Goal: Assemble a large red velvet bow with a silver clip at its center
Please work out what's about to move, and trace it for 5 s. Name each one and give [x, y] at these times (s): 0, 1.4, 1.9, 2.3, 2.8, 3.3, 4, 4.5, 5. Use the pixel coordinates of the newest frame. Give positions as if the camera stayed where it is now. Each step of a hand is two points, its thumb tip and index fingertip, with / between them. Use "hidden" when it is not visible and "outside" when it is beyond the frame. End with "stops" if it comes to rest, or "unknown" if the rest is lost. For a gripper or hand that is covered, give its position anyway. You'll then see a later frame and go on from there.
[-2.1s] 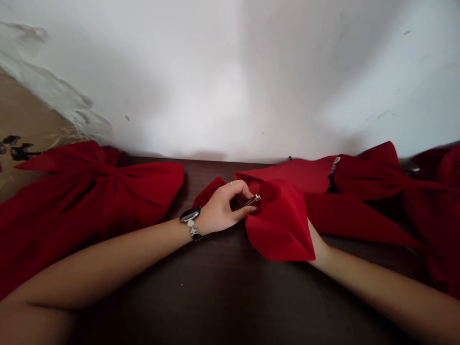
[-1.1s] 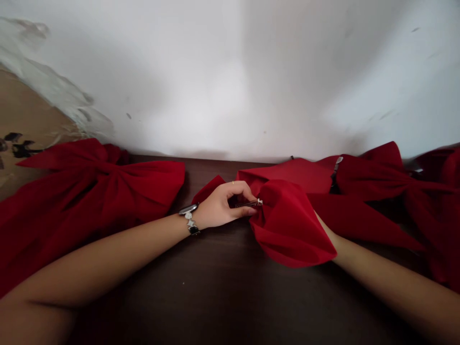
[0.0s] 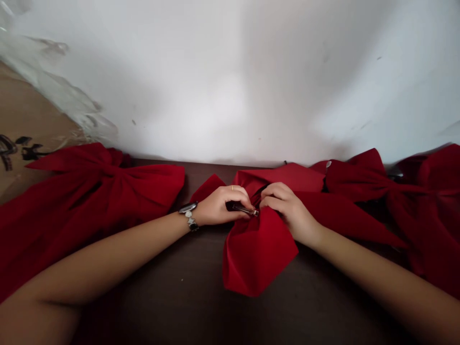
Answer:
large red velvet bow: [257, 217] [260, 220] [253, 200] [254, 191] [249, 190] [249, 191] [245, 190] stops
silver hair clip: [247, 210] [249, 215] [249, 198] [255, 184] [249, 186] [248, 186] [244, 183] stops
left hand: [252, 219]/[253, 214] [254, 222]/[246, 215] [248, 204]/[239, 205] [257, 200]/[257, 180] [257, 202]/[254, 188] [252, 202]/[257, 191] [249, 203]/[254, 192] [251, 201]/[253, 194] [252, 202]/[254, 191]
right hand: [263, 210]/[259, 212] [259, 216]/[257, 219] [261, 199]/[262, 205] [263, 190]/[264, 194] [256, 192]/[256, 196] [307, 145]/[306, 154] [256, 206]/[257, 193] [254, 198]/[258, 192] [257, 202]/[257, 196]

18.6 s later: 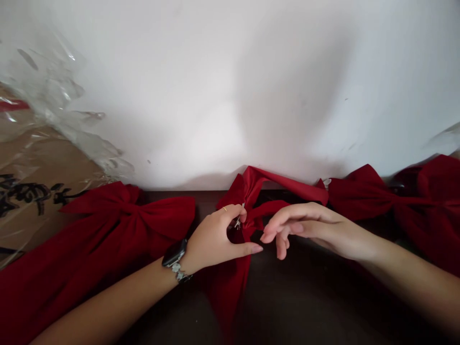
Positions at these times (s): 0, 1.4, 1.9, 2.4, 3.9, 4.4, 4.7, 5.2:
large red velvet bow: [243, 224] [262, 237] [258, 231] [259, 226] hidden [231, 205] [242, 213] [262, 236]
silver hair clip: [239, 219] [266, 225] [260, 225] [262, 217] hidden [243, 216] [250, 231] [270, 252]
sewing needle with red thread: hidden hidden [263, 236] [262, 224] hidden hidden hidden [333, 207]
left hand: [258, 248]/[245, 225] [246, 236]/[251, 238] [243, 226]/[243, 232] [245, 228]/[252, 229] unknown
right hand: [285, 229]/[268, 237] [275, 217]/[276, 221] [271, 231]/[270, 237] [269, 224]/[271, 227] [297, 269]/[300, 285] outside unknown

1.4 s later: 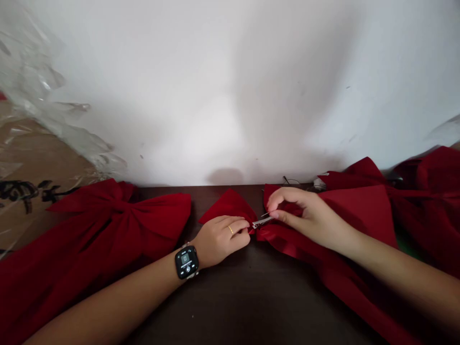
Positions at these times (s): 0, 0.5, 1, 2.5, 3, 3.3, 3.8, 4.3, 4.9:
large red velvet bow: [259, 233] [254, 226] [255, 221] hidden [225, 201] [236, 209] [258, 232] [254, 222] [246, 211]
silver hair clip: [262, 220] [256, 220] [259, 212] hidden [237, 212] [245, 227] [266, 248] [261, 229] [253, 211]
sewing needle with red thread: hidden [259, 231] [259, 219] hidden hidden hidden [333, 201] [263, 213] hidden
left hand: [242, 232]/[247, 234] [239, 222]/[240, 228] [242, 224]/[249, 224] unknown
right hand: [271, 213]/[272, 216] [268, 226]/[267, 232] [266, 219]/[268, 222] [293, 266]/[296, 284] outside unknown

